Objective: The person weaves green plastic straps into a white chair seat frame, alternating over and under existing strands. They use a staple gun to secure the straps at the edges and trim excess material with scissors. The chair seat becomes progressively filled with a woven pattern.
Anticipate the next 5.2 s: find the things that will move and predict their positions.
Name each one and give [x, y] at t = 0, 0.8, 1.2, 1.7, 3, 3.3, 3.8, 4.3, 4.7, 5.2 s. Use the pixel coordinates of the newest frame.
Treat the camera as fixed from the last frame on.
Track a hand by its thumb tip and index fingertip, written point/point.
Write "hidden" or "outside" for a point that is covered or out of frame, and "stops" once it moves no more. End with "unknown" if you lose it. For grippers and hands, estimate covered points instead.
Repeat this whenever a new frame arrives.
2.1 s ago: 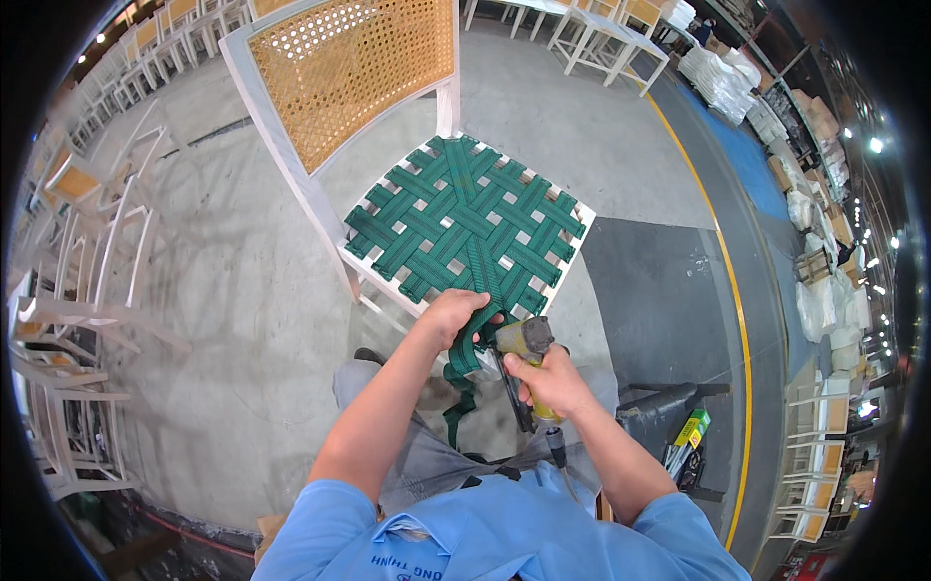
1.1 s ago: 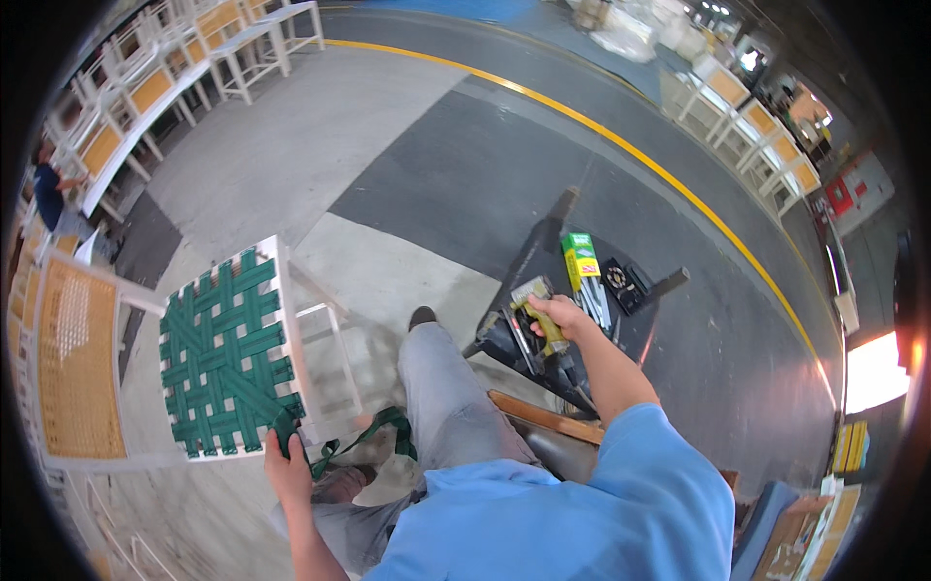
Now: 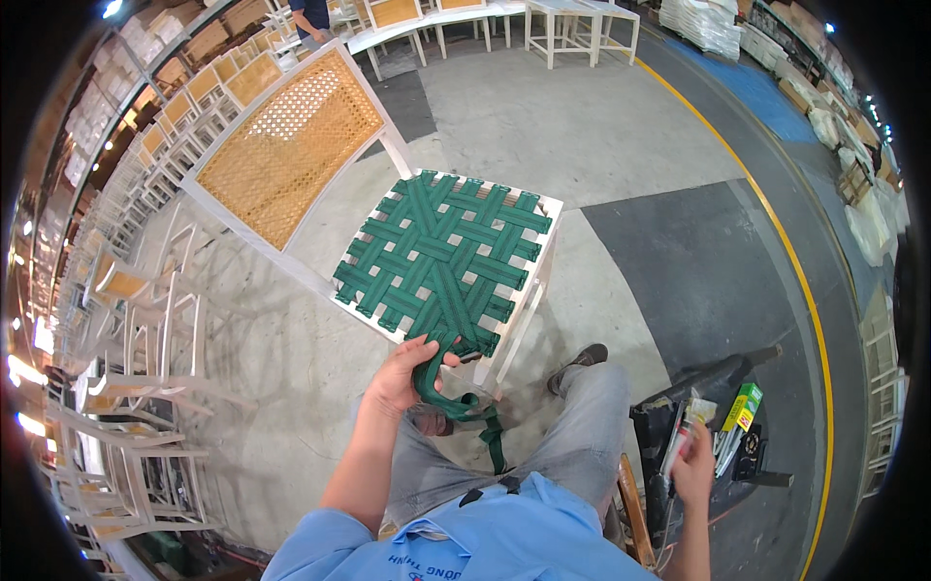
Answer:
white chair with cane back and green woven seat: [436, 254] [436, 254] [436, 254] [436, 254] [428, 262] [439, 295] stops
red and white handled scissors: hidden [490, 350] [586, 355] [701, 498] hidden hidden hidden hidden hidden hidden
long green webbing strap: [436, 392] [427, 401] [425, 409] [509, 426] [429, 409] [476, 427] [521, 325] [531, 359] [556, 404] [485, 394]
left hand: [430, 344]/[448, 342] [424, 349]/[436, 348] [416, 375]/[432, 362] [517, 408]/[526, 399] [405, 391]/[412, 383] [468, 411]/[484, 399] [486, 364]/[466, 295] [465, 406]/[480, 411] [541, 458]/[545, 451] [458, 332]/[493, 331]
right hand: [667, 457]/[685, 426] [514, 362]/[503, 343] [584, 375]/[600, 355] [708, 492]/[717, 488] [524, 275]/[533, 269] [529, 342]/[542, 327] [517, 358]/[503, 349] [692, 299]/[671, 295] [571, 328]/[538, 339] [506, 424]/[498, 431]

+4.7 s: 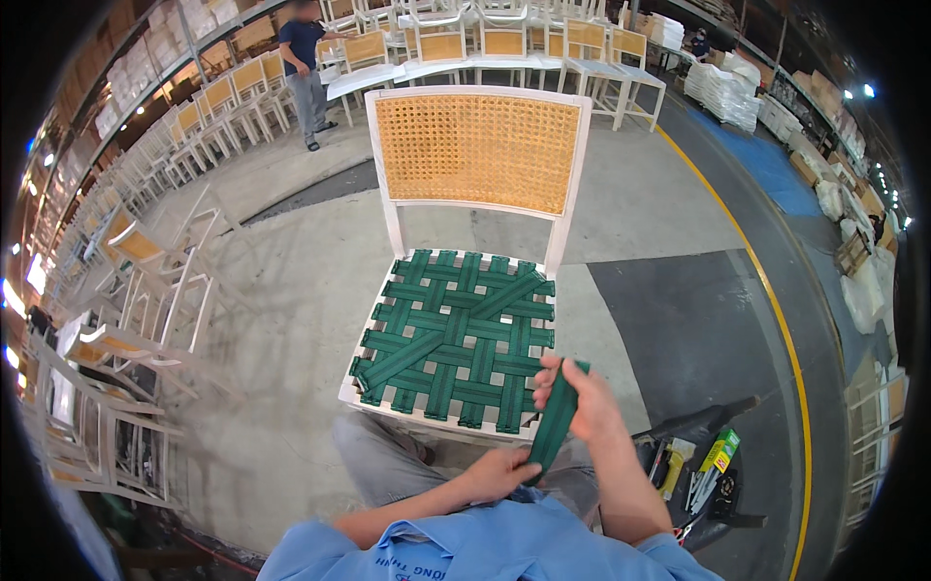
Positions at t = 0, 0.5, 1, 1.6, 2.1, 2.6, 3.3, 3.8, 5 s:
long green webbing strap: [554, 421] [496, 403] [515, 385] [522, 386] [455, 327] [443, 283] [498, 362] [503, 371] [493, 379]
left hand: [535, 471]/[538, 467] [482, 346]/[509, 351] [470, 332]/[464, 333] [453, 313]/[448, 327] [448, 319]/[448, 332] [397, 216]/[397, 224] [363, 326]/[369, 332] [394, 251]/[408, 253] [416, 312]/[425, 315]
right hand: [576, 355]/[546, 363] [511, 432]/[501, 440] [547, 396]/[548, 385] [465, 322]/[454, 332] [465, 305]/[449, 318] [536, 390]/[556, 355] [545, 400]/[559, 371] [558, 393]/[561, 372] [444, 313]/[442, 303]

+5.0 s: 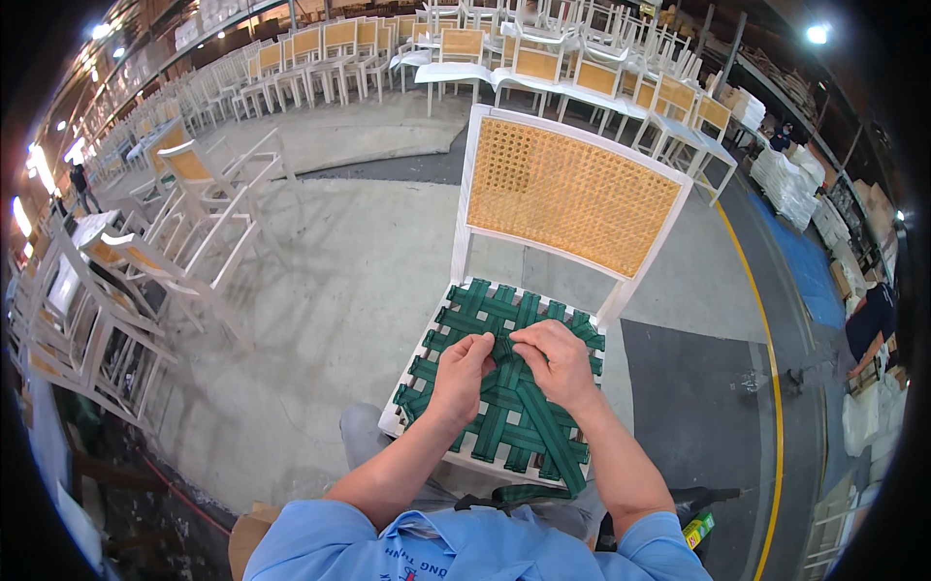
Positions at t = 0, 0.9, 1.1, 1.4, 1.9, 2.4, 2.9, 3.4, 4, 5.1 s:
yellow pneumatic staple gun: [657, 525] [657, 525] [657, 525] [657, 525] [657, 525] [657, 525] [657, 521] [613, 301] [496, 283] [490, 289]
long green webbing strap: [544, 421] [526, 386] [538, 399] [542, 409] [545, 420] [530, 424] [542, 421] [549, 415] stops
left hand: [487, 335]/[495, 340] [501, 361]/[508, 350] [468, 326]/[465, 316] [470, 311]/[465, 291] [473, 313]/[470, 290] [462, 308]/[466, 286] [469, 318]/[463, 285] [479, 319]/[466, 288] [479, 323]/[468, 290] [466, 313]/[472, 307]
right hand: [519, 347]/[520, 337] [489, 310]/[489, 309] [482, 293]/[484, 293] [467, 286]/[470, 285] [502, 275]/[501, 273] [673, 540]/[673, 542] [650, 524]/[664, 515] [604, 298]/[608, 290] [472, 272]/[479, 279] [464, 282]/[474, 288]

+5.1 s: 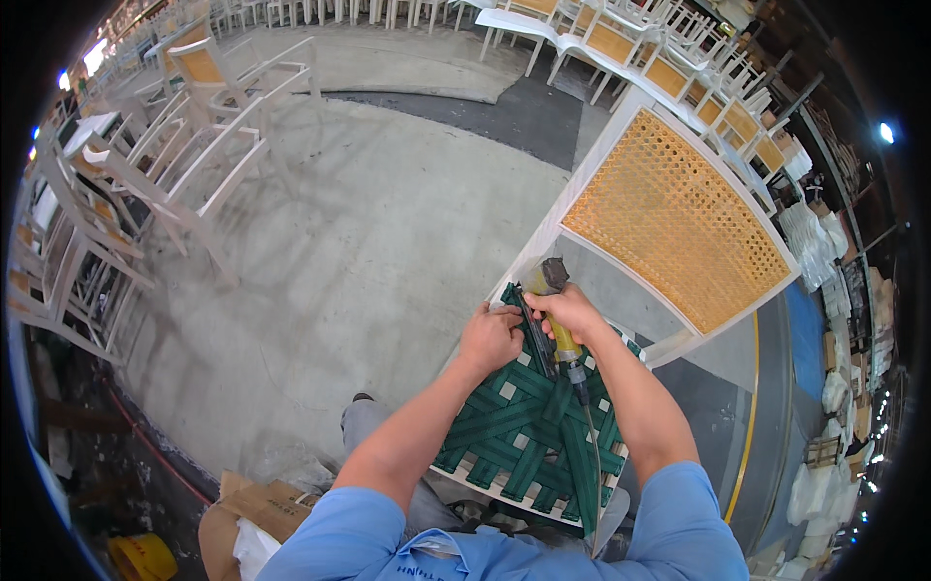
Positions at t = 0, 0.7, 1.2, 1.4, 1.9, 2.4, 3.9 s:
white chair with cane back and green woven seat: [557, 392] [557, 392] [557, 392] [557, 392] [559, 371] [539, 326] [537, 326]
yellow pneumatic staple gun: [553, 314] [606, 346] [652, 570] [614, 558] [622, 568] stops
long green webbing strap: [577, 456] [573, 462] [589, 461] [589, 461] [589, 461] [544, 428] [527, 480]
left hand: [515, 331]/[520, 324] [510, 326]/[515, 319] [529, 434]/[537, 432] [499, 511]/[497, 503] [495, 460]/[497, 463] [466, 386]/[459, 389] [514, 480]/[522, 490]
right hand: [525, 297]/[533, 306] [592, 327]/[591, 328] [669, 550]/[660, 551] [643, 546]/[628, 547] [609, 490]/[615, 477] [535, 439]/[572, 424] [529, 402]/[516, 415]

